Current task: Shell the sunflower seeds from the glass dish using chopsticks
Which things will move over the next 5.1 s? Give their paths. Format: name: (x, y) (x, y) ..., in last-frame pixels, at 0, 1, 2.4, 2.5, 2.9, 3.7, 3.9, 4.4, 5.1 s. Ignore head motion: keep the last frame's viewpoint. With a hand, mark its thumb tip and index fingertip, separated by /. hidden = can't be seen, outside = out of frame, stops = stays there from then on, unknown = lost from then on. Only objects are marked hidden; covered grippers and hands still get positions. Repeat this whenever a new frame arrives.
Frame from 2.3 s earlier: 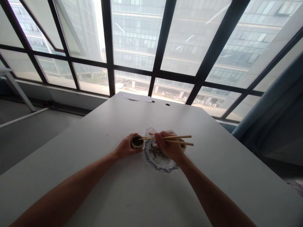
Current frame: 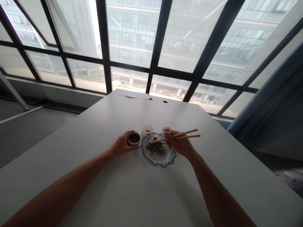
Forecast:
pair of wooden chopsticks: (176, 137) (184, 131) (203, 130) (203, 129) (204, 127) (198, 131) (197, 131) (184, 134) (183, 134)
cream ceramic cup with dark markings: (134, 139) (135, 139) (149, 145) (149, 145) (149, 145) (149, 145) (149, 145) (138, 140) (135, 138)
left hand: (138, 146)/(136, 132) (137, 141)/(133, 129) (177, 149)/(183, 136) (177, 148)/(182, 135) (176, 147)/(179, 133) (161, 134)/(162, 129) (144, 129)/(144, 126) (138, 139)/(134, 128) (139, 146)/(135, 131)
right hand: (165, 132)/(167, 141) (180, 122)/(177, 131) (191, 126)/(196, 136) (190, 126)/(194, 135) (194, 122)/(194, 132) (189, 127)/(192, 136) (186, 128)/(191, 136) (173, 131)/(176, 139) (175, 128)/(175, 136)

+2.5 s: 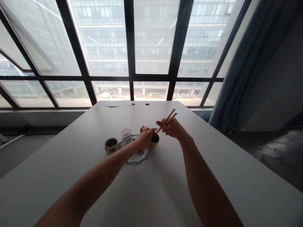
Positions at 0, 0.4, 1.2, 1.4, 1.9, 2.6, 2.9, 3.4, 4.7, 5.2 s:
pair of wooden chopsticks: (166, 122) (168, 120) (166, 125) (164, 124) (151, 130) (153, 130) (153, 131) (155, 130) (142, 138) (143, 138)
cream ceramic cup with dark markings: (112, 146) (112, 146) (112, 146) (112, 146) (106, 143) (104, 143) stops
left hand: (155, 144)/(158, 132) (154, 143)/(156, 130) (136, 135)/(138, 130) (119, 133)/(121, 131) (117, 144)/(113, 135) (118, 150)/(114, 137) stops
right hand: (156, 122)/(161, 129) (160, 118)/(162, 127) (157, 123)/(162, 130) (155, 124)/(160, 131) (141, 129)/(147, 136) (144, 126)/(149, 134) (145, 127)/(149, 134) (150, 123)/(153, 130) (132, 136)/(139, 143) (133, 136)/(140, 143)

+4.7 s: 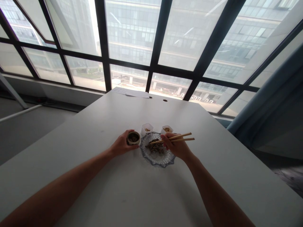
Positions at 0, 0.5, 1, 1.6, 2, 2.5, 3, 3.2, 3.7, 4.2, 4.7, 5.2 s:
pair of wooden chopsticks: (171, 139) (172, 139) (199, 132) (198, 132) (199, 131) (181, 139) (183, 137) (181, 139) (179, 143) (186, 135) (158, 137) (180, 142)
right hand: (161, 135)/(165, 144) (161, 135)/(165, 144) (183, 124)/(184, 133) (187, 126)/(190, 136) (190, 123)/(192, 134) (171, 133)/(174, 143) (171, 133)/(175, 142) (170, 134)/(175, 143) (166, 139)/(174, 147) (176, 128)/(176, 136) (148, 133)/(151, 139) (169, 136)/(171, 144)

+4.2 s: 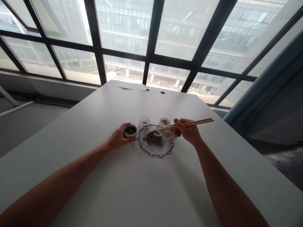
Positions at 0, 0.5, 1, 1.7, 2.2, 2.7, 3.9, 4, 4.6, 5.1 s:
pair of wooden chopsticks: (183, 125) (155, 128) (178, 132) (187, 125) (209, 138) (169, 141) (174, 135) (174, 136) (181, 129) (199, 135)
left hand: (136, 138)/(132, 125) (137, 139)/(133, 125) (136, 139)/(133, 125) (136, 139)/(132, 125) (136, 139)/(132, 125) (136, 139)/(132, 125) (136, 139)/(132, 125) (136, 139)/(132, 125) (136, 138)/(132, 125) (141, 126)/(137, 117)
right hand: (173, 119)/(174, 127) (145, 125)/(148, 131) (166, 127)/(168, 135) (185, 116)/(182, 124) (187, 122)/(186, 127) (158, 132)/(156, 137) (162, 130)/(167, 139) (162, 131)/(167, 140) (169, 124)/(169, 132) (182, 125)/(184, 133)

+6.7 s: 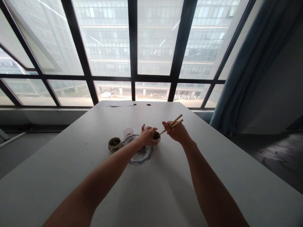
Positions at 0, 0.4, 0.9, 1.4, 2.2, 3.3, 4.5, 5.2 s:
pair of wooden chopsticks: (171, 126) (174, 123) (156, 136) (160, 131) (140, 150) (147, 141) (132, 156) (151, 139)
left hand: (157, 142)/(158, 130) (146, 134)/(148, 129) (115, 139)/(116, 134) (120, 149)/(117, 136) (120, 150)/(116, 137) (117, 144)/(113, 138) (119, 149)/(115, 136) (119, 147)/(115, 138)
right hand: (163, 122)/(167, 130) (166, 116)/(167, 126) (145, 135)/(152, 142) (152, 126)/(154, 134) (132, 145)/(129, 147) (137, 137)/(142, 147) (123, 153)/(121, 152) (142, 136)/(146, 145)

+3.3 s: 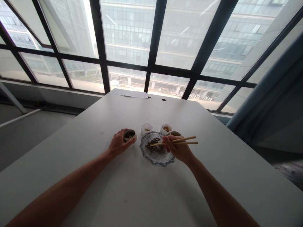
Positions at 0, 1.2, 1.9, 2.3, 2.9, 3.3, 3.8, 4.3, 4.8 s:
pair of wooden chopsticks: (173, 143) (161, 159) (178, 141) (173, 142) (175, 142) (186, 134) (192, 136) (213, 128) (220, 126)
left hand: (134, 138)/(130, 131) (137, 144)/(134, 130) (136, 142)/(132, 132) (136, 142)/(132, 131) (137, 142)/(132, 131) (137, 142)/(132, 131) (136, 141)/(132, 130) (174, 145)/(173, 130) (176, 146)/(181, 129)
right hand: (163, 137)/(165, 147) (151, 153)/(147, 151) (168, 136)/(170, 146) (164, 137)/(166, 146) (166, 135)/(168, 144) (183, 123)/(180, 132) (181, 129)/(178, 137) (205, 117)/(200, 127) (210, 116)/(206, 128)

